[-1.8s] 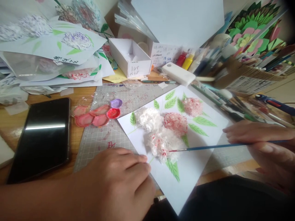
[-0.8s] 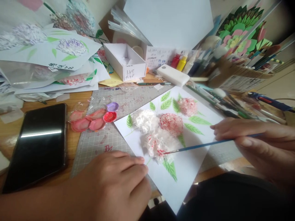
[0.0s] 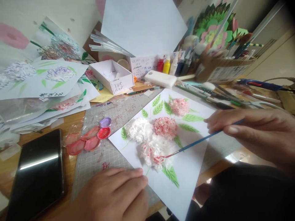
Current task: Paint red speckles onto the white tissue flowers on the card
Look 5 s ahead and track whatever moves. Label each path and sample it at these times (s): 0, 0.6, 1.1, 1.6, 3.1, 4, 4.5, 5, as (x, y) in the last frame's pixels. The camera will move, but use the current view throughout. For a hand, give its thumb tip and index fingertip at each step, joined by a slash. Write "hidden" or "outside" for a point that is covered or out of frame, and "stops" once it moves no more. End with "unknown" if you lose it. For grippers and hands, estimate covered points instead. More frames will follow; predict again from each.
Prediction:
thin blue paintbrush: (203, 139) (200, 140) (200, 133) (195, 137) (191, 132) (198, 128) (201, 132) (173, 114)
left hand: (135, 191)/(149, 195) (134, 191)/(148, 195) (136, 193)/(149, 196) (153, 197)/(153, 186) (176, 210)/(162, 191) outside/(169, 203) (187, 216)/(172, 202) (153, 190)/(143, 195)
right hand: (222, 129)/(215, 130) (220, 128)/(214, 127) (219, 127)/(213, 126) (212, 128)/(205, 126) (210, 120)/(204, 124) (217, 109)/(212, 119) (213, 109)/(208, 118) (179, 104)/(177, 105)

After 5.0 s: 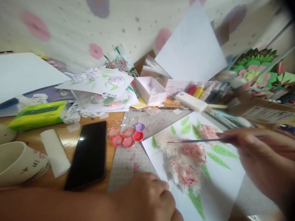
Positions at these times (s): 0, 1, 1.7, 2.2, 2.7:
thin blue paintbrush: (213, 140) (225, 156) (240, 166) (244, 172) (243, 173)
left hand: (172, 208)/(164, 208) (169, 209)/(171, 216) (170, 193)/(179, 211) (170, 194)/(177, 210) (166, 198)/(175, 211)
right hand: (223, 134)/(218, 133) (259, 146)/(245, 147) (270, 158)/(256, 160) (275, 162)/(262, 165) (269, 162)/(260, 166)

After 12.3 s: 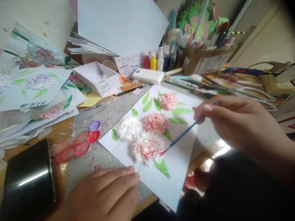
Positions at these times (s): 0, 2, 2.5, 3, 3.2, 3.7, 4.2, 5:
thin blue paintbrush: (188, 130) (200, 117) (148, 98) (86, 124) (90, 118) (174, 116) (194, 131) (194, 136)
left hand: (123, 192)/(138, 192) (128, 202)/(141, 201) (141, 183)/(136, 196) (152, 182)/(140, 192) (151, 183)/(142, 190) (167, 204)/(151, 195) (136, 198)/(144, 194) (132, 199)/(142, 197)
right hand: (193, 107)/(197, 120) (224, 94)/(217, 103) (156, 86)/(159, 93) (80, 116)/(92, 121) (86, 104)/(103, 112) (185, 91)/(187, 98) (207, 112)/(205, 117) (205, 115)/(201, 123)

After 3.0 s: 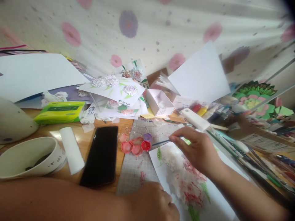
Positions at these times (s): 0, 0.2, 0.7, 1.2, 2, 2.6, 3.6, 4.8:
thin blue paintbrush: (168, 141) (171, 139) (237, 179) (250, 206) (251, 211) (249, 208) (252, 211) (249, 213)
left hand: outside (167, 220)/(164, 220) outside outside outside outside outside (186, 217)/outside
right hand: (169, 135)/(170, 140) (179, 132)/(180, 140) (265, 173)/(254, 173) (272, 198)/(270, 202) (269, 200)/(265, 205) (272, 202)/(267, 204) (269, 201)/(267, 207) (268, 205)/(263, 209)

